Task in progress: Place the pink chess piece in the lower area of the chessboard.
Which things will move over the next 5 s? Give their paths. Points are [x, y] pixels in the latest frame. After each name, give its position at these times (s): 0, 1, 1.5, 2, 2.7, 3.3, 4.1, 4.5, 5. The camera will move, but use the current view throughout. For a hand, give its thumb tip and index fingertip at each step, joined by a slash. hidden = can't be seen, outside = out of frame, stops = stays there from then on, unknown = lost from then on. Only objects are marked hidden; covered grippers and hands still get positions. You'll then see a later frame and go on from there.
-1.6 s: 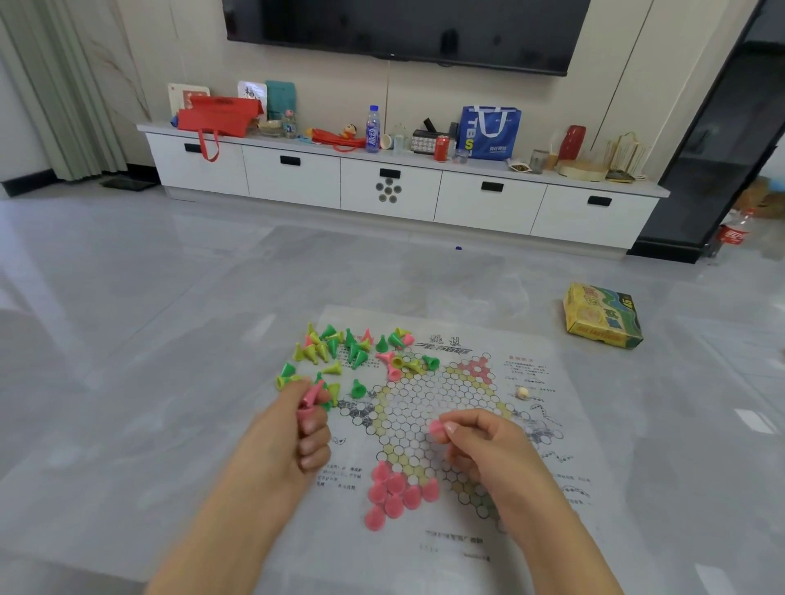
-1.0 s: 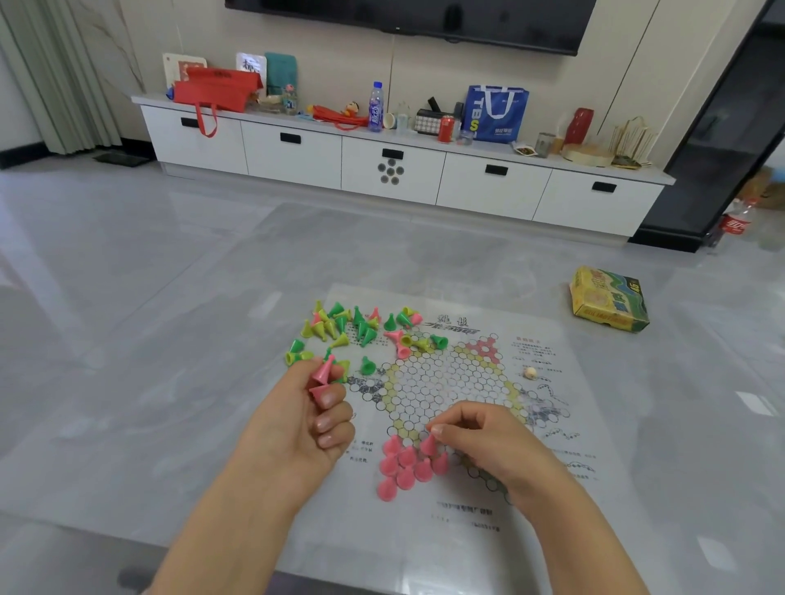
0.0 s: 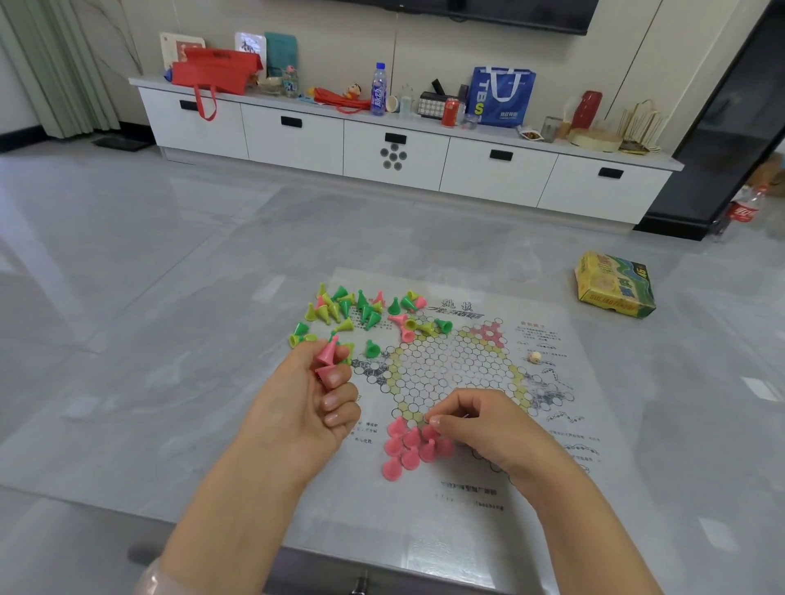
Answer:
pink cone chess piece: [328, 352] [336, 357] [338, 360] [339, 359] [339, 359] [339, 358] [399, 371] [395, 367] [416, 409]
left hand: [338, 344]/[344, 356] [347, 350]/[354, 363] [349, 350]/[356, 364] [351, 350]/[358, 364] [351, 351]/[358, 364] [350, 349]/[357, 363] [392, 337]/[406, 377] [386, 340]/[396, 373] [363, 337]/[378, 347]
right hand: [430, 423]/[423, 425] [430, 415]/[423, 423] [432, 410]/[424, 421] [429, 417]/[424, 424] [428, 419]/[424, 423] [427, 409]/[422, 414] [411, 352]/[402, 364] [407, 352]/[400, 364] [419, 395]/[415, 406]

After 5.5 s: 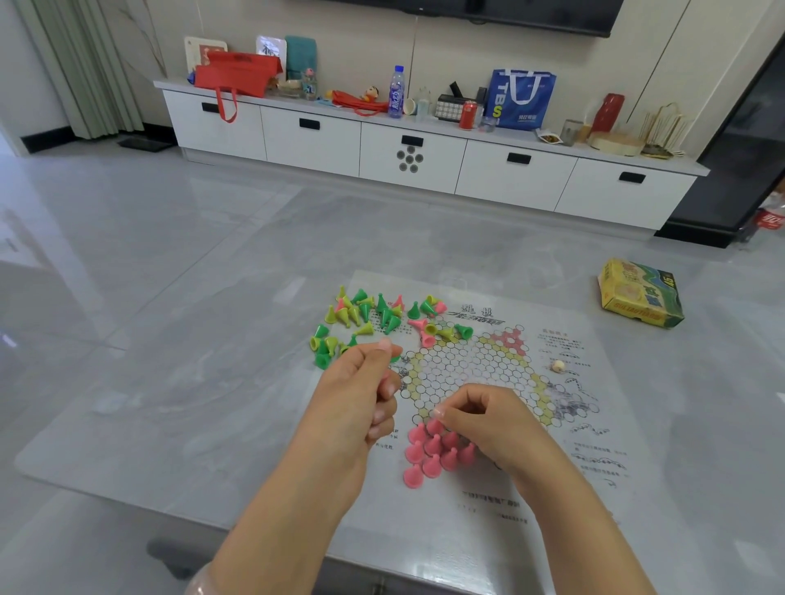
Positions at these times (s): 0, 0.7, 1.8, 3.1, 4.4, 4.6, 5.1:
pink cone chess piece: hidden hidden [470, 351] [475, 369] [416, 414] stops
pink cone chess piece: hidden hidden hidden [367, 362] [334, 359] stops
pink cone chess piece: hidden hidden hidden [358, 373] [328, 371] stops
left hand: [387, 342]/[404, 350] [382, 349]/[401, 351] [442, 324]/[465, 324] [372, 354]/[388, 350] [345, 353]/[355, 340] stops
right hand: [436, 414]/[434, 423] [437, 411]/[433, 424] [484, 336]/[456, 347] [478, 352]/[471, 360] [415, 402]/[415, 414] stops

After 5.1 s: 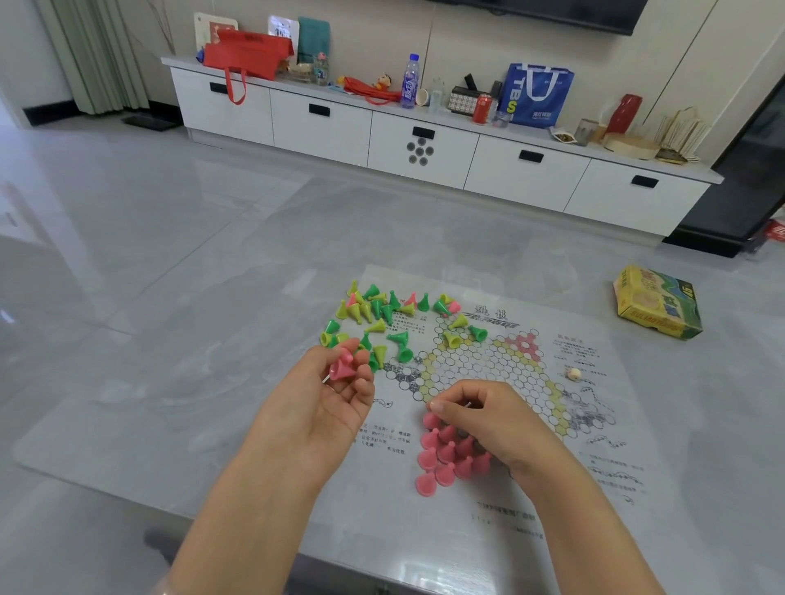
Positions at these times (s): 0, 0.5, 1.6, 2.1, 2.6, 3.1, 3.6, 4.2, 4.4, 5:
pink cone chess piece: [347, 358] [342, 356] [434, 380] [499, 445] [500, 455] [498, 458] [497, 457] hidden hidden hidden
pink cone chess piece: [341, 371] [338, 369] [418, 405] [368, 369] [385, 373] [382, 374] [382, 373] [438, 373] [440, 374] [458, 387]
left hand: [359, 353]/[369, 340] [355, 356]/[364, 342] [436, 357]/[453, 392] [373, 366]/[380, 347] [390, 369]/[396, 349] [389, 369]/[395, 349] [391, 368]/[392, 346] [443, 370]/[449, 377] [441, 369]/[446, 383] [444, 375]/[455, 390]
right hand: [428, 407]/[429, 420] [431, 406]/[426, 415] [446, 365]/[439, 379] [502, 431]/[496, 441] [503, 445]/[497, 451] [501, 447]/[495, 452] [499, 440]/[491, 445] [465, 387]/[456, 383] [442, 401]/[433, 387] [473, 385]/[467, 392]

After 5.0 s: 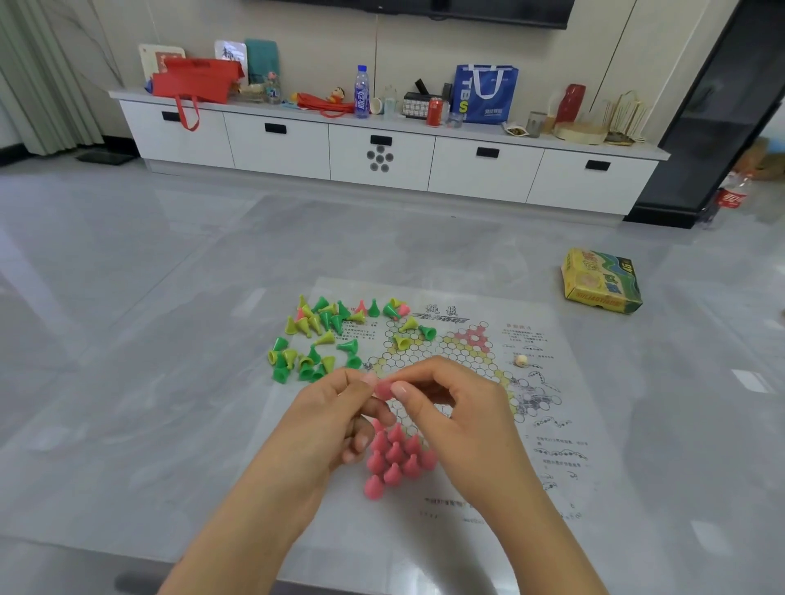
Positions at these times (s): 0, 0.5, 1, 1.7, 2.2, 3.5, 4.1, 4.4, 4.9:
pink cone chess piece: [384, 389] [430, 385] [433, 375] [444, 369] [461, 363] [429, 438] stops
pink cone chess piece: [361, 307] [361, 307] [361, 307] [343, 300] [326, 294] [296, 384] [302, 384] [309, 375] [383, 402]
pink cone chess piece: [300, 314] hidden hidden hidden hidden [293, 399] [299, 401] [302, 395] [347, 408]
left hand: [375, 379]/[385, 392] [295, 297]/[298, 290] [307, 276]/[301, 290] [378, 292]/[359, 297] [317, 289]/[330, 301] [300, 381]/[306, 358] [306, 380]/[313, 357] [314, 366]/[320, 362] [396, 403]/[387, 411]
right hand: [394, 385]/[383, 393] [438, 369]/[429, 381] [443, 357]/[433, 367] [455, 354]/[446, 362] [473, 348]/[461, 357] [432, 429]/[425, 431] [428, 429]/[423, 433] [427, 428]/[420, 430] [400, 393]/[381, 381]

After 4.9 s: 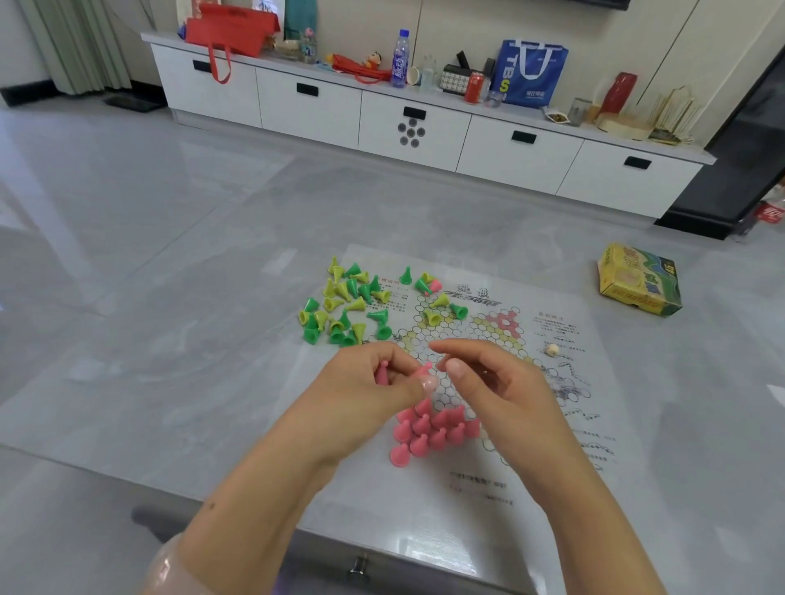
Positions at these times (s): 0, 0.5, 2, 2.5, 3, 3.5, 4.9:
pink cone chess piece: [423, 372] [441, 362] [440, 401] stops
pink cone chess piece: [383, 374] [377, 368] [361, 358] [362, 349] hidden hidden hidden
pink cone chess piece: [435, 286] [435, 286] [435, 286] [435, 286] [450, 279] [468, 271] [425, 388]
left hand: [437, 374]/[428, 380] [406, 365]/[410, 355] [370, 361]/[387, 354] [383, 334]/[386, 342] [440, 275]/[439, 276] [468, 255]/[461, 270] [355, 364]/[365, 348]
right hand: [442, 364]/[426, 350] [449, 348]/[443, 360] [444, 390]/[443, 400] [452, 366]/[444, 382] [486, 323]/[466, 329] [504, 316]/[489, 311] [427, 372]/[429, 384]

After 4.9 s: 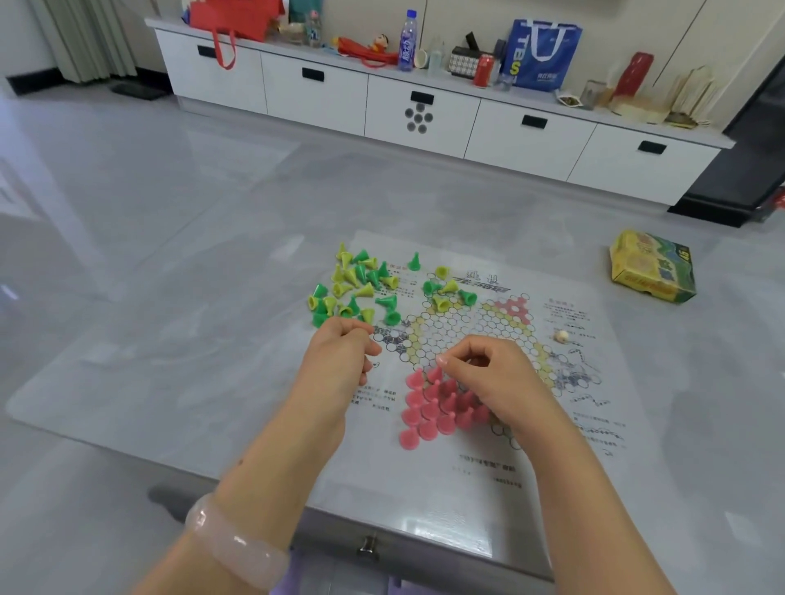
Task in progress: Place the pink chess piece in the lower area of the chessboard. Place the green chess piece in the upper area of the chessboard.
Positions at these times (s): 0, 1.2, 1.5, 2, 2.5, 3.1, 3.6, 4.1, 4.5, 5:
pink cone chess piece: hidden [396, 360] [448, 334] [418, 361] [418, 362] [418, 363] [418, 363] [418, 363] hidden hidden
green cone chess piece: [391, 318] [391, 318] [391, 318] [391, 318] [391, 318] [391, 318] [390, 310] [308, 332] [302, 337] [295, 342]
green cone chess piece: [388, 302] [388, 302] [388, 302] [388, 302] [388, 302] [388, 302] [384, 299] [292, 322] [281, 325] [277, 335]
green cone chess piece: hidden hidden hidden hidden hidden hidden [359, 329] [352, 325] [345, 321] [305, 306]
left hand: [365, 349]/[375, 333] [354, 287]/[416, 300] [337, 285]/[383, 288] [331, 284]/[372, 287] [329, 283]/[371, 287] [320, 275]/[356, 286] [304, 284]/[314, 264] [314, 295]/[341, 278] [293, 302]/[305, 292] [291, 311]/[304, 298]
right hand: [437, 357]/[439, 369] [392, 348]/[394, 362] [450, 319]/[443, 332] [425, 349]/[421, 359] [422, 349]/[421, 359] [469, 307]/[455, 309] [385, 315]/[374, 290] [289, 302]/[284, 288] [328, 317]/[335, 302] [318, 298]/[309, 289]

